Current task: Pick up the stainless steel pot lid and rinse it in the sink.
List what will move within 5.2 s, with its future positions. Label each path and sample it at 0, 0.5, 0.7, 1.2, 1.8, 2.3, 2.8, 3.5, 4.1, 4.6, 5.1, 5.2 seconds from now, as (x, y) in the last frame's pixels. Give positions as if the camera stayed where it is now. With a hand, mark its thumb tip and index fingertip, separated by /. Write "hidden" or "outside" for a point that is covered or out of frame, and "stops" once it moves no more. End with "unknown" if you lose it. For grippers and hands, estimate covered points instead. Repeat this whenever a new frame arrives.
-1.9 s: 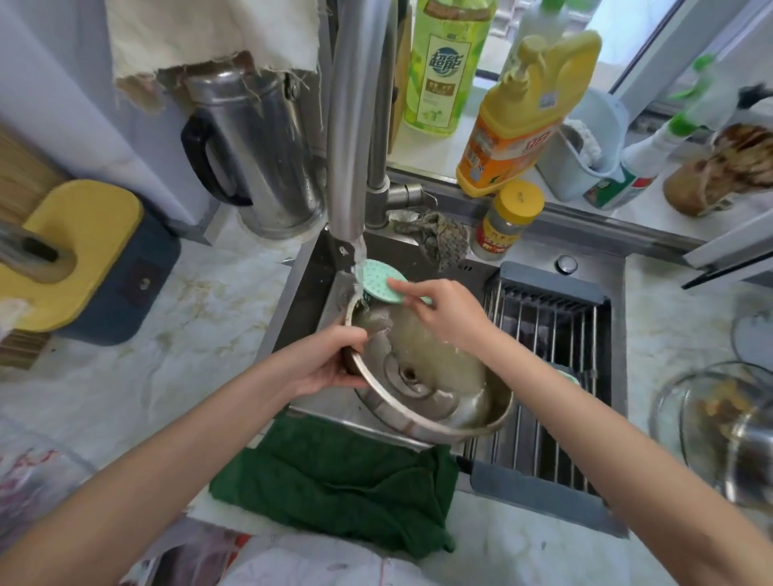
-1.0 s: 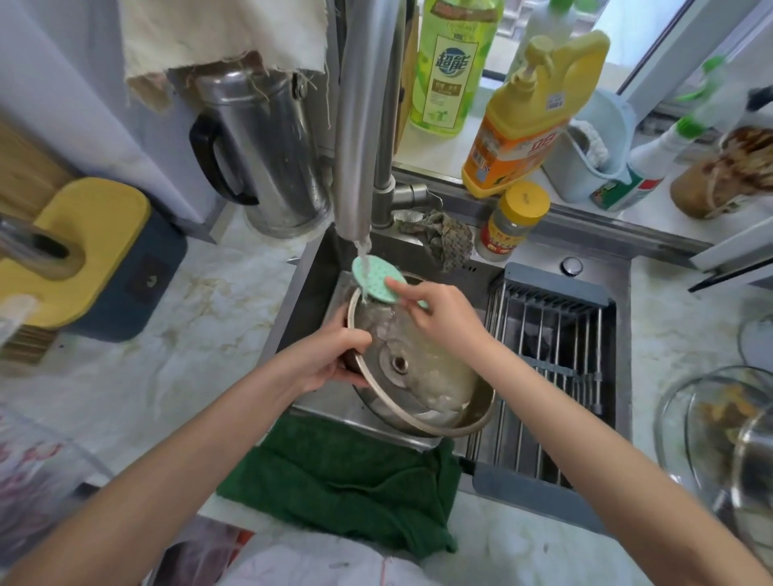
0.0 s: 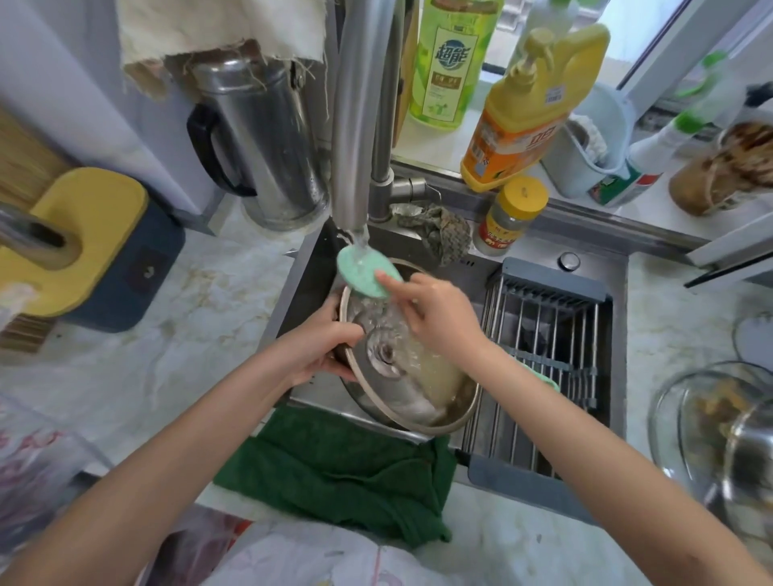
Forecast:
stainless steel pot lid: (407, 353) (401, 332) (396, 336) (364, 338) (396, 363) (395, 359) (385, 358) (400, 363) (402, 362) (405, 370) (408, 380) (404, 378)
mint green long-handled dish brush: (371, 272) (348, 282) (403, 255) (522, 342) (414, 236) (443, 222) (480, 245) (464, 256) (498, 235) (479, 250) (469, 250) (490, 244)
left hand: (363, 341)/(366, 290) (359, 342)/(354, 287) (353, 342)/(348, 287) (304, 348)/(316, 325) (316, 346)/(335, 341) (322, 347)/(322, 338) (309, 341)/(315, 331) (314, 346)/(320, 334) (313, 344)/(318, 332) (310, 349)/(316, 335) (315, 350)/(325, 346) (314, 348)/(319, 340)
right hand: (397, 294)/(378, 269) (370, 313)/(351, 285) (419, 276)/(405, 254) (453, 329)/(423, 314) (378, 276)/(354, 283) (416, 294)/(397, 298) (418, 282)/(389, 282) (393, 285)/(353, 277) (416, 262)/(381, 257) (395, 281)/(360, 274) (382, 292)/(346, 289) (402, 273)/(368, 269)

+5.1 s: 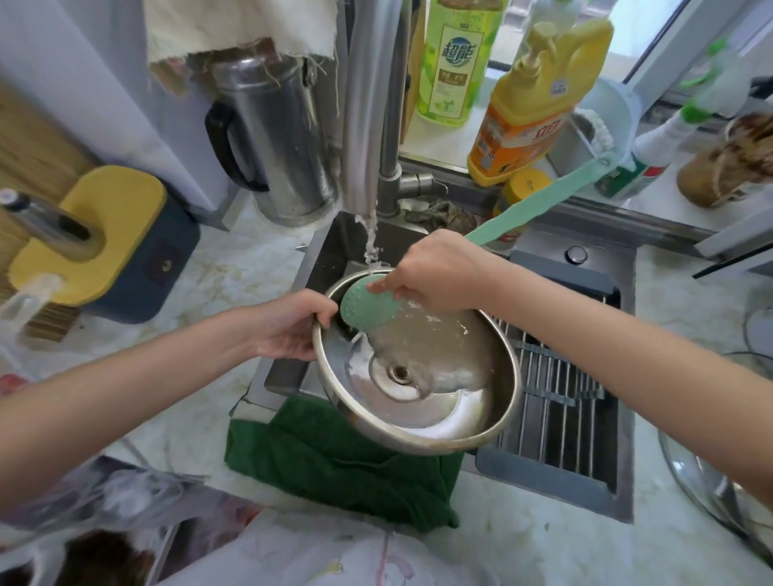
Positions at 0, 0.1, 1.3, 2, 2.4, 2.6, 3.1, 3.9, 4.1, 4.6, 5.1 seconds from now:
stainless steel pot lid: (417, 362) (413, 360) (382, 324) (398, 267) (411, 270) (409, 275) (373, 285) (355, 283) (356, 284) (355, 278) (362, 277)
mint green long-handled dish brush: (476, 237) (496, 231) (491, 386) (432, 383) (452, 368) (449, 362) (432, 339) (419, 329) (419, 329) (419, 325) (421, 334)
left hand: (326, 332)/(336, 329) (326, 331)/(330, 323) (334, 325)/(338, 281) (336, 309)/(329, 229) (367, 303)/(375, 268) (434, 339)/(436, 343) (415, 324)/(422, 318) (404, 305)/(410, 309) (399, 313)/(407, 313) (401, 305)/(405, 305) (411, 302)/(404, 320)
right hand: (392, 279)/(357, 276) (410, 261)/(378, 257) (412, 380)/(399, 377) (440, 319)/(441, 320) (460, 322)/(469, 321) (456, 317)/(458, 321) (422, 293)/(427, 298) (397, 278)/(419, 278) (401, 280)/(420, 278) (406, 274)/(429, 267) (411, 289)/(426, 287)

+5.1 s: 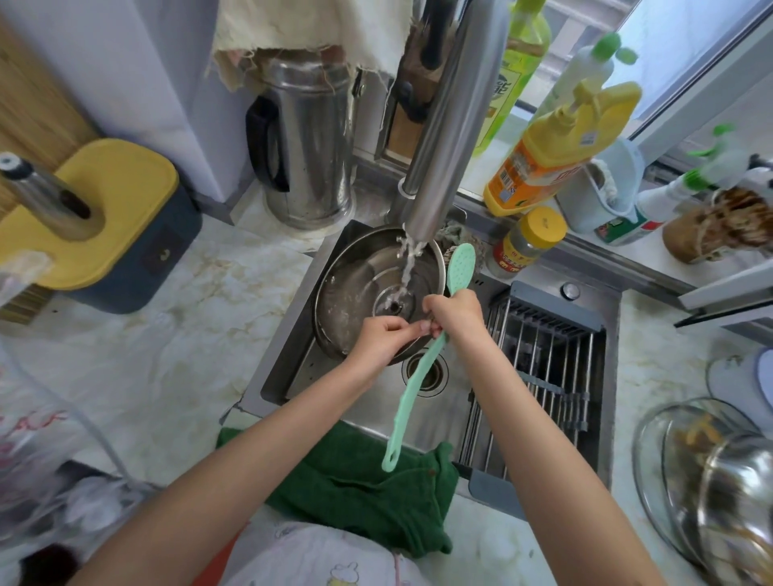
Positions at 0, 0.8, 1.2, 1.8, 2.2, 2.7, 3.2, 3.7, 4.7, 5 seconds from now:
stainless steel pot lid: (378, 292) (457, 307) (449, 325) (403, 336) (399, 353) (409, 339) (387, 317) (405, 294) (375, 283) (372, 296)
mint green long-handled dish brush: (430, 355) (500, 385) (476, 417) (509, 406) (365, 296) (418, 252) (508, 385) (404, 355) (415, 337) (483, 411)
left hand: (430, 325)/(418, 341) (413, 347)/(416, 306) (386, 347)/(362, 306) (355, 318)/(367, 261) (366, 323)/(363, 311) (363, 314)/(369, 274) (340, 305)/(340, 259) (350, 287)/(352, 240) (328, 279)/(328, 263) (315, 304)/(324, 277)
right hand: (427, 310)/(437, 309) (506, 328)/(522, 325) (488, 375)/(500, 370) (509, 327)/(527, 316) (377, 319)/(379, 281) (418, 269)/(422, 248) (438, 345)/(430, 316) (418, 365)/(408, 344) (420, 363)/(421, 326) (472, 347)/(490, 328)

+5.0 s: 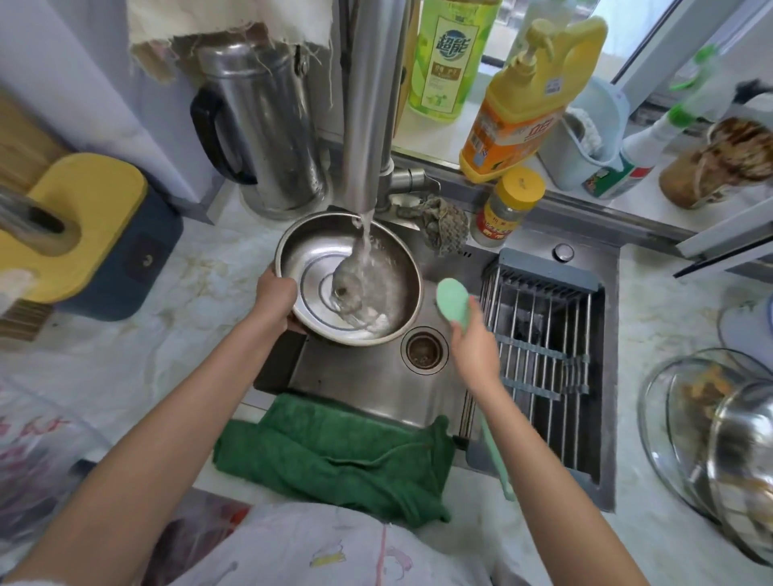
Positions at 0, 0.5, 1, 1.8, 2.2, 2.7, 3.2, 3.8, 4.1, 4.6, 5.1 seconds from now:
stainless steel pot lid: (349, 278) (378, 283) (403, 263) (439, 249) (443, 254) (455, 247) (454, 242) (470, 249) (524, 241) (539, 246) (450, 283)
mint green long-handled dish brush: (473, 381) (442, 362) (432, 351) (470, 335) (481, 326) (496, 329) (502, 320) (572, 269) (642, 305) (599, 350) (535, 374)
left hand: (291, 291)/(299, 264) (309, 318)/(316, 292) (362, 305)/(361, 317) (418, 334)/(428, 323) (433, 316)/(421, 307) (397, 317)/(401, 299) (392, 333)/(399, 291) (427, 333)/(448, 301) (400, 343)/(423, 325) (420, 336)/(418, 285) (346, 306)/(370, 292)
right hand: (457, 318)/(475, 297) (436, 298)/(444, 308) (450, 299)/(453, 303) (488, 295)/(507, 282) (492, 298)/(518, 287) (509, 296)/(534, 280) (509, 284)/(538, 270) (537, 299)/(575, 269) (595, 323)/(650, 286) (634, 304)/(664, 283) (553, 292)/(563, 286)

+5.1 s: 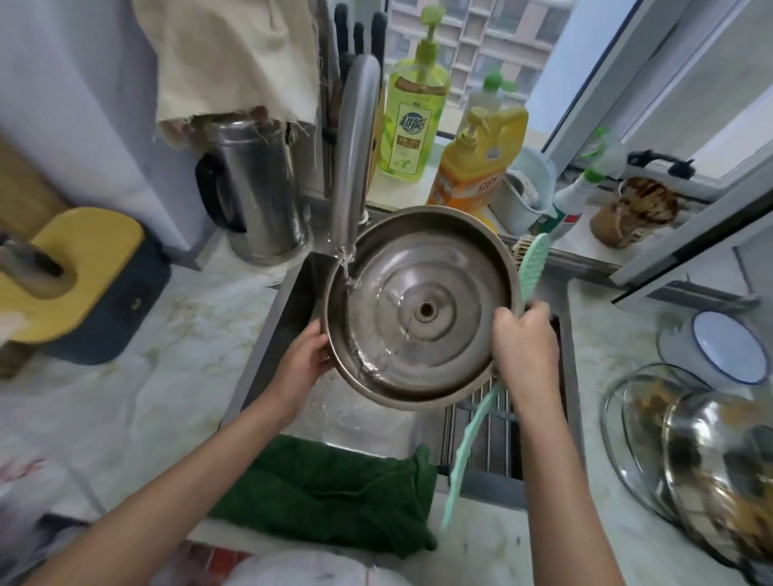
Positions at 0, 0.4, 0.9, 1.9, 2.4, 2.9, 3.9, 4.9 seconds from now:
stainless steel pot lid: (422, 307) (413, 314) (406, 310) (375, 336) (396, 365) (404, 359) (370, 368) (341, 350)
mint green long-handled dish brush: (499, 381) (499, 378) (472, 362) (474, 236) (418, 251) (379, 239) (398, 241) (469, 353)
white bottle with green cap: (481, 106) (481, 106) (481, 106) (481, 106) (481, 106) (481, 106) (452, 117) (403, 187)
left hand: (331, 333)/(352, 320) (344, 326)/(337, 318) (338, 313)/(327, 307) (297, 339)/(295, 329) (314, 344)/(312, 336) (319, 336)/(327, 337) (293, 351)/(295, 346) (282, 349)/(297, 345)
right hand: (505, 308)/(514, 304) (489, 299)/(500, 296) (471, 300)/(482, 298) (405, 285)/(384, 267) (373, 295)/(364, 287) (352, 293)/(354, 285) (367, 286)/(366, 284) (393, 379)/(406, 378)

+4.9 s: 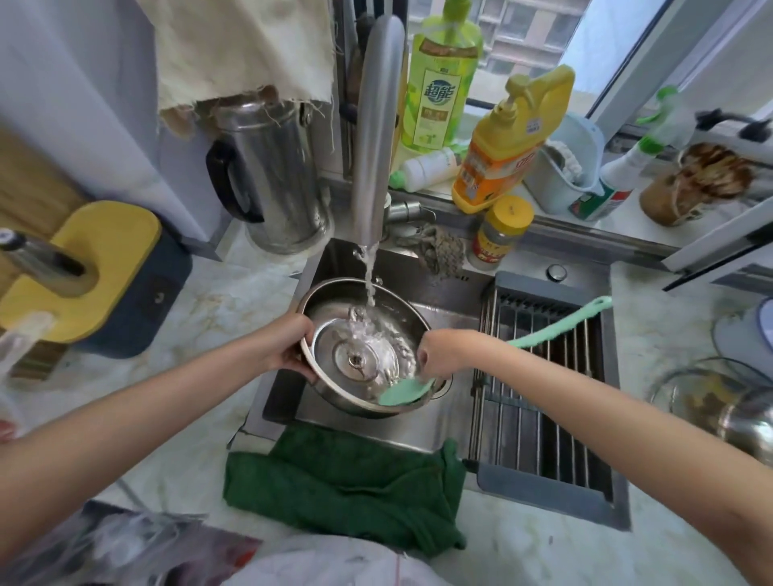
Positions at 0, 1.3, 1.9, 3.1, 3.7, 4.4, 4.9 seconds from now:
stainless steel pot lid: (365, 347) (420, 327) (387, 348) (376, 327) (371, 324) (358, 312) (367, 318)
mint green long-handled dish brush: (501, 350) (450, 361) (456, 372) (373, 322) (376, 322) (379, 334) (381, 315)
left hand: (304, 347)/(319, 343) (434, 378)/(431, 377) (355, 310)/(373, 326) (320, 293)/(343, 313) (317, 287)/(345, 307) (312, 276)/(335, 293) (318, 278)/(341, 297)
right hand: (419, 377)/(433, 375) (477, 314)/(518, 291) (417, 313)/(419, 294) (375, 322)/(375, 287) (372, 327)/(371, 293) (371, 333)/(371, 298) (376, 314)/(379, 281)

